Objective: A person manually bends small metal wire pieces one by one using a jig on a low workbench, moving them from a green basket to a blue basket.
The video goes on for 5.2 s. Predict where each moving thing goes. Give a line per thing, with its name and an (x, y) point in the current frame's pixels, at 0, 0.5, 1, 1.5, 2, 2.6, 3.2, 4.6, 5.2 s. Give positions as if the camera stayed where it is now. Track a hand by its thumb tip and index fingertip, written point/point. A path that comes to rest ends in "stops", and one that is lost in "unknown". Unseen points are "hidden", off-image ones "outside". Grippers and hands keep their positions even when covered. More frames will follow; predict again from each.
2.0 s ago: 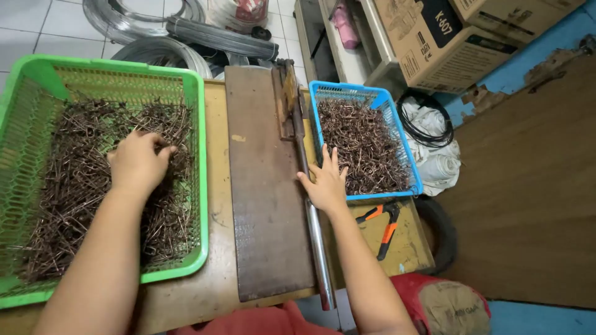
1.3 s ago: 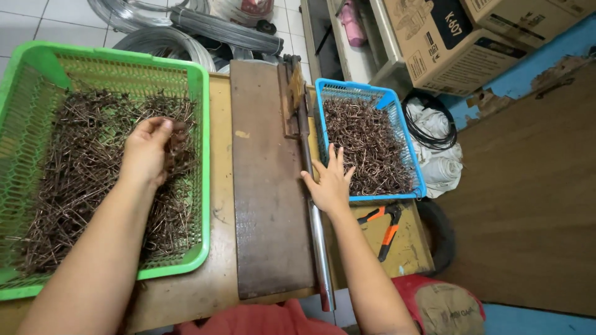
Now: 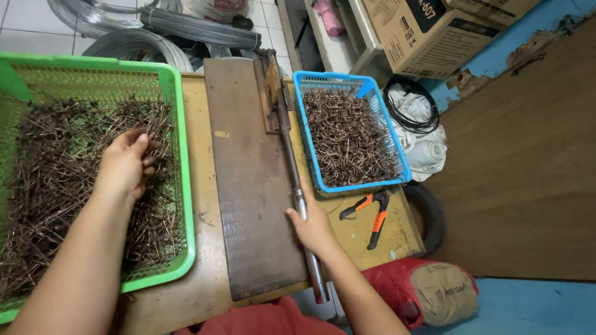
metal bending jig lever: (298, 194) (301, 192) (313, 157) (312, 156) (306, 169) (303, 184) (306, 176) (299, 186) (296, 191)
small copper wire piece: (149, 140) (216, 113) (254, 97) (263, 96) (266, 96) (269, 94) stops
left hand: (144, 138)/(146, 129) (205, 119)/(206, 113) (246, 100)/(245, 97) (256, 95)/(254, 95) (261, 96)/(261, 94) (258, 95)/(252, 87) (258, 102)/(261, 101) (334, 160)/(343, 124) (332, 167)/(337, 136)
right hand: (290, 211)/(303, 175) (294, 220)/(302, 175) (310, 190)/(313, 142) (312, 187)/(313, 143) (306, 191)/(309, 152) (302, 206)/(306, 168) (305, 197)/(309, 159) (292, 205)/(304, 187) (286, 205)/(297, 205)

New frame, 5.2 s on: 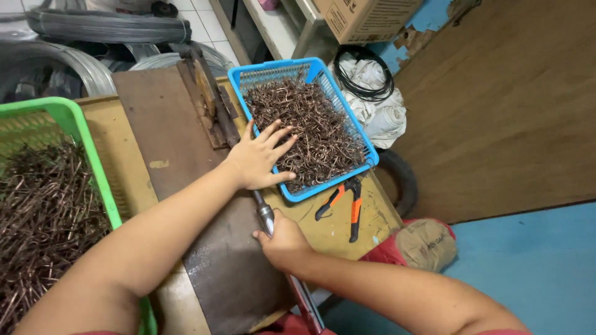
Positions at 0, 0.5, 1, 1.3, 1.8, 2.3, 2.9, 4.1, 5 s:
metal bending jig lever: (264, 210) (266, 212) (264, 212) (264, 211) (267, 209) (272, 198) (265, 215) stops
small copper wire piece: (210, 111) (210, 111) (210, 111) (210, 111) (198, 113) (190, 144) hidden hidden hidden
left hand: (297, 178)/(295, 139) (299, 173)/(300, 132) (290, 159)/(281, 122) (194, 113)/(173, 92) (190, 114)/(188, 109) (186, 141)/(187, 136) (162, 107)/(169, 109) (102, 218)/(79, 202) (28, 183)/(11, 184)
right hand: (256, 231)/(269, 226) (266, 233)/(270, 228) (263, 230)/(268, 225) (257, 231)/(267, 226) (254, 236)/(270, 200) (269, 230)/(285, 179) (260, 236)/(274, 201) (255, 235)/(262, 192) (254, 234)/(261, 194)

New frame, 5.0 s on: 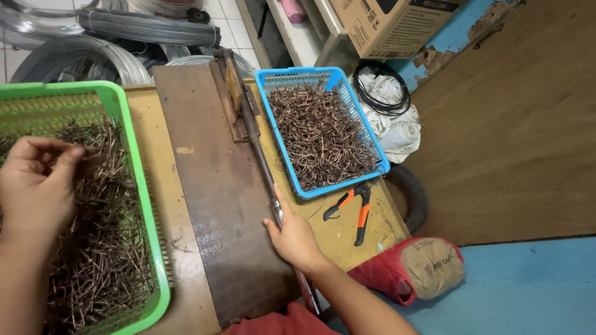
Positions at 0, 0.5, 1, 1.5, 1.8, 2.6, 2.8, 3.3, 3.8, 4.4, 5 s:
metal bending jig lever: (276, 205) (276, 204) (276, 203) (276, 203) (276, 203) (280, 190) (282, 189) (282, 189) (280, 188) (281, 190) (278, 192)
small copper wire piece: (91, 154) (135, 163) (89, 151) (102, 149) (141, 139) (211, 112) (216, 108) (218, 106) (222, 107) (230, 109) (237, 104)
left hand: (78, 149)/(64, 148) (137, 168)/(128, 160) (72, 154)/(92, 155) (96, 158)/(105, 153) (130, 165)/(128, 154) (207, 120)/(206, 113) (210, 115)/(207, 108) (207, 112)/(208, 106) (216, 110)/(215, 106) (225, 108)/(222, 105) (230, 106)/(226, 102)
right hand: (266, 221)/(276, 184) (267, 220)/(277, 183) (269, 217)/(276, 182) (269, 216)/(276, 182) (271, 217)/(275, 183) (276, 215)/(277, 172) (277, 213)/(279, 169) (275, 206)/(279, 165) (275, 205)/(279, 165) (273, 207)/(279, 166) (268, 209)/(276, 167)

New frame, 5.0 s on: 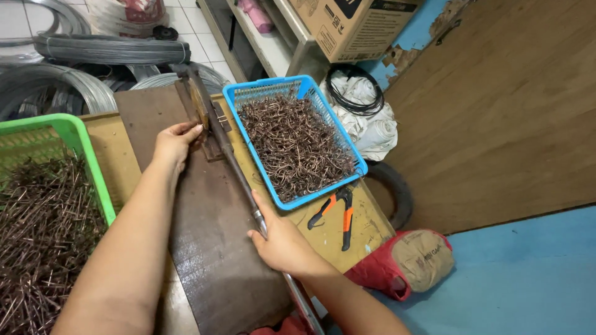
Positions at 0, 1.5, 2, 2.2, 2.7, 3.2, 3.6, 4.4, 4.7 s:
left hand: (202, 126)/(197, 122) (291, 182)/(300, 151) (293, 186)/(299, 157) (294, 185)/(300, 152) (295, 184)/(300, 149) (295, 187)/(295, 151) (202, 121)/(181, 111) (192, 123)/(195, 122) (192, 123)/(192, 119)
right hand: (249, 233)/(253, 187) (255, 231)/(259, 198) (247, 228)/(257, 223) (259, 231)/(257, 220) (263, 230)/(260, 223) (259, 226)/(260, 223) (256, 228)/(262, 226) (249, 233)/(261, 194) (253, 230)/(257, 189)

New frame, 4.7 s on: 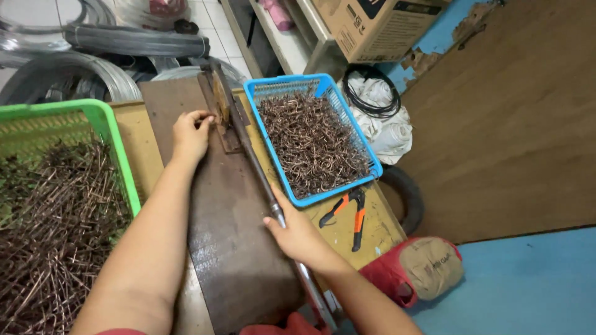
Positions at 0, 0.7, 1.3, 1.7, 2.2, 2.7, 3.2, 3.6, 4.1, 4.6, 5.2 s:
metal bending jig lever: (276, 207) (282, 189) (276, 217) (277, 217) (276, 217) (276, 216) (278, 216) (277, 215) (276, 214) (281, 197) (276, 201)
small copper wire piece: (218, 118) (228, 143) (188, 153) hidden hidden hidden hidden hidden hidden hidden hidden
small copper wire piece: hidden hidden hidden hidden hidden hidden hidden (78, 168) (114, 156) (206, 131) (225, 122)
left hand: (211, 116)/(211, 113) (217, 141)/(215, 135) (171, 146)/(175, 147) (208, 87)/(197, 63) (133, 148)/(88, 118) (122, 189)/(97, 183) (106, 185)/(104, 181) (76, 159)/(84, 153) (107, 163)/(112, 154) (199, 134)/(198, 131) (222, 122)/(221, 120)
right hand: (267, 223)/(272, 184) (276, 205)/(276, 167) (268, 223)/(272, 193) (269, 223)/(273, 192) (269, 223)/(273, 192) (270, 223)/(272, 193) (271, 223)/(273, 194) (270, 222)/(272, 192) (271, 224)/(275, 193) (273, 220)/(276, 179) (268, 217)/(272, 176)

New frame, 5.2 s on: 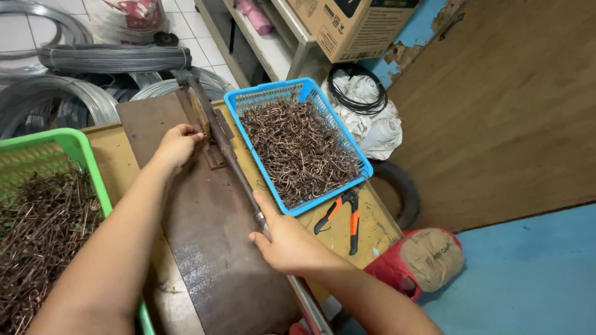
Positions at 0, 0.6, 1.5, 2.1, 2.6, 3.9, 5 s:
metal bending jig lever: (261, 217) (261, 221) (261, 223) (261, 221) (263, 222) (263, 223) (271, 209)
left hand: (202, 135)/(202, 133) (201, 135)/(197, 124) (196, 133)/(198, 130) (290, 190)/(305, 165) (288, 198)/(306, 171) (292, 193)/(302, 157) (193, 136)/(193, 134)
right hand: (253, 235)/(256, 191) (254, 238)/(257, 195) (252, 244)/(254, 198) (253, 233)/(263, 215) (245, 236)/(259, 234) (250, 225)/(261, 228) (257, 224)/(267, 192)

